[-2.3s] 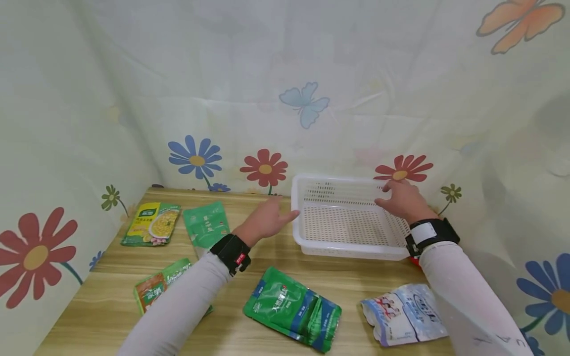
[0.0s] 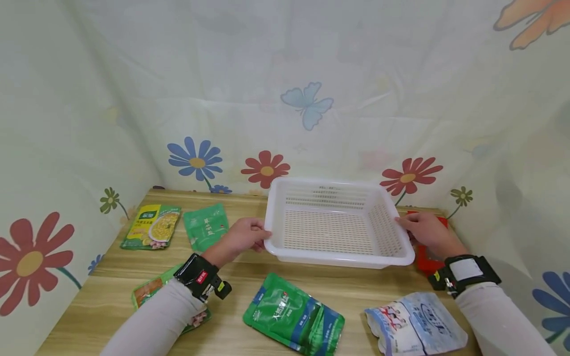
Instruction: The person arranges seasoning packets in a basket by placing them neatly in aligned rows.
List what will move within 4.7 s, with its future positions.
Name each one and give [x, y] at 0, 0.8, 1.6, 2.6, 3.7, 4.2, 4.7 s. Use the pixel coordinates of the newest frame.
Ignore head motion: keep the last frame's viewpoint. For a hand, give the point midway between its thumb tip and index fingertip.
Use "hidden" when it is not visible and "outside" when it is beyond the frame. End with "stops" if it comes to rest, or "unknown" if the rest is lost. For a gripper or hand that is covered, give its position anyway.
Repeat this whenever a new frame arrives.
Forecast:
white perforated plastic basket: [335, 222] [306, 219] stops
left hand: [276, 232] [246, 231] [242, 229] [244, 228] [262, 234] [272, 252] [270, 249]
right hand: [396, 220] [368, 217] [363, 217] [365, 217] [378, 214] [379, 215] [381, 217]

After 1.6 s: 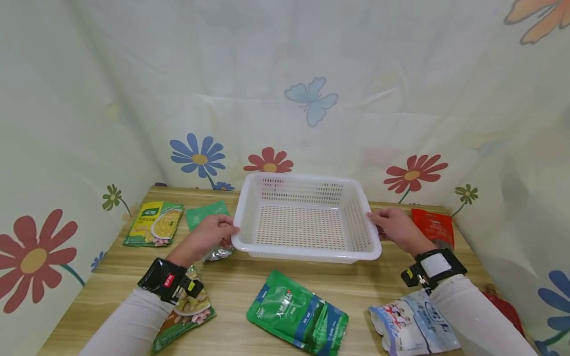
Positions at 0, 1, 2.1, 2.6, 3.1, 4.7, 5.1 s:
left hand: [245, 227] [247, 226] [265, 232] [276, 249] stops
right hand: [367, 214] [369, 215] [382, 211] [383, 213] [385, 215] [433, 239] [440, 241]

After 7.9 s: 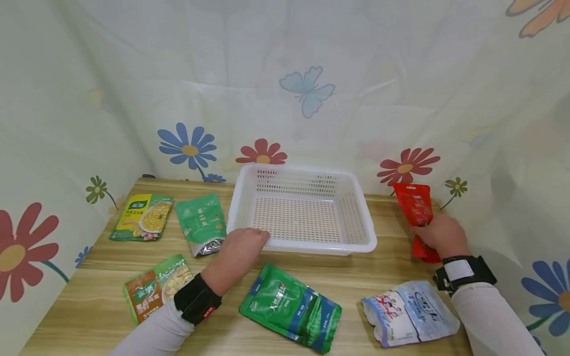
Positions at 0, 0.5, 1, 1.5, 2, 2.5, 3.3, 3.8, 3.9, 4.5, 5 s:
red dried chili packet: [419, 221] [411, 205] [399, 195] [374, 194] [344, 200] [319, 207] [304, 208] [302, 209] [302, 210] [312, 229] [314, 226]
left hand: [266, 243] [266, 242] [266, 243] [266, 242] [273, 246] [298, 230] [316, 210] [311, 207] [311, 207] [320, 223] [318, 221]
right hand: [423, 229] [413, 216] [403, 210] [380, 210] [351, 214] [331, 222] [319, 226] [322, 226] [326, 224] [320, 212] [315, 211]

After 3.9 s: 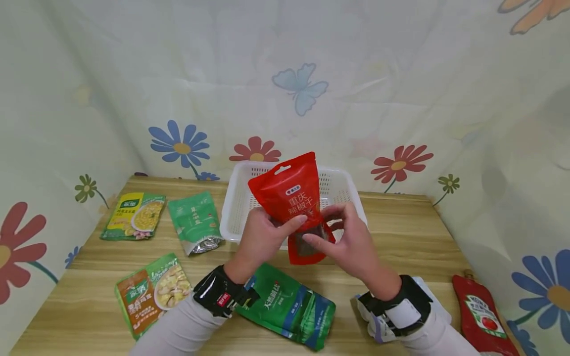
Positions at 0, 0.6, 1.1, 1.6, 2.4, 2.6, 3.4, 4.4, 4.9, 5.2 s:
red dried chili packet: [295, 208] [305, 227] [307, 223] [309, 221] [323, 203] [329, 194] [338, 184] [338, 184] [337, 186] [339, 189]
left hand: [304, 205] [313, 221] [312, 219] [309, 218] [292, 227] [283, 233] [265, 240] stops
right hand: [319, 221] [313, 209] [307, 209] [309, 205] [326, 181] [336, 171] [344, 165] [342, 171] [345, 171] [347, 177]

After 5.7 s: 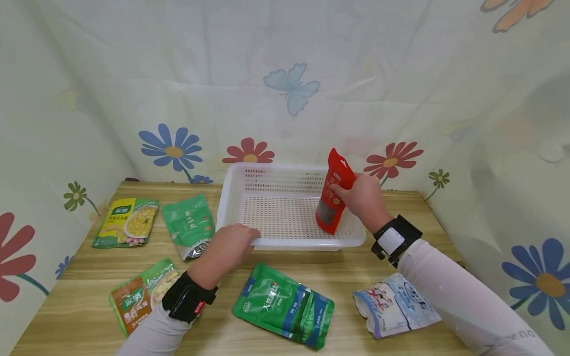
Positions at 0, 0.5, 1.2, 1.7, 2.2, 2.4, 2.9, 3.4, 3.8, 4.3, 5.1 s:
right hand: [342, 185] [339, 185] [337, 189] [336, 190] [336, 191] [337, 191] [337, 192] [335, 193] [335, 194] [341, 197] [348, 208]

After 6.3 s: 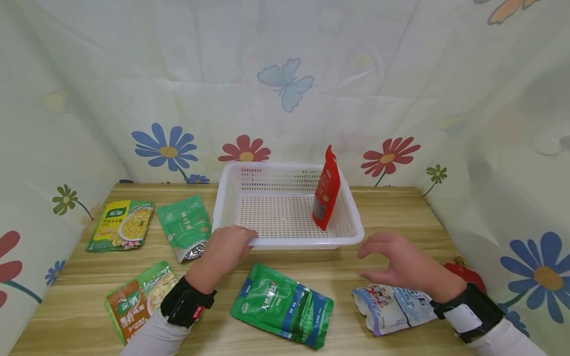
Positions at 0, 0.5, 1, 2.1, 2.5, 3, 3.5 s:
white and pale blue packet: [397, 303] [397, 303] [396, 301] [394, 298] [391, 297] [389, 286] [379, 272]
right hand: [360, 266] [375, 298] [379, 304] [375, 299] [376, 299] [374, 293] [365, 283]

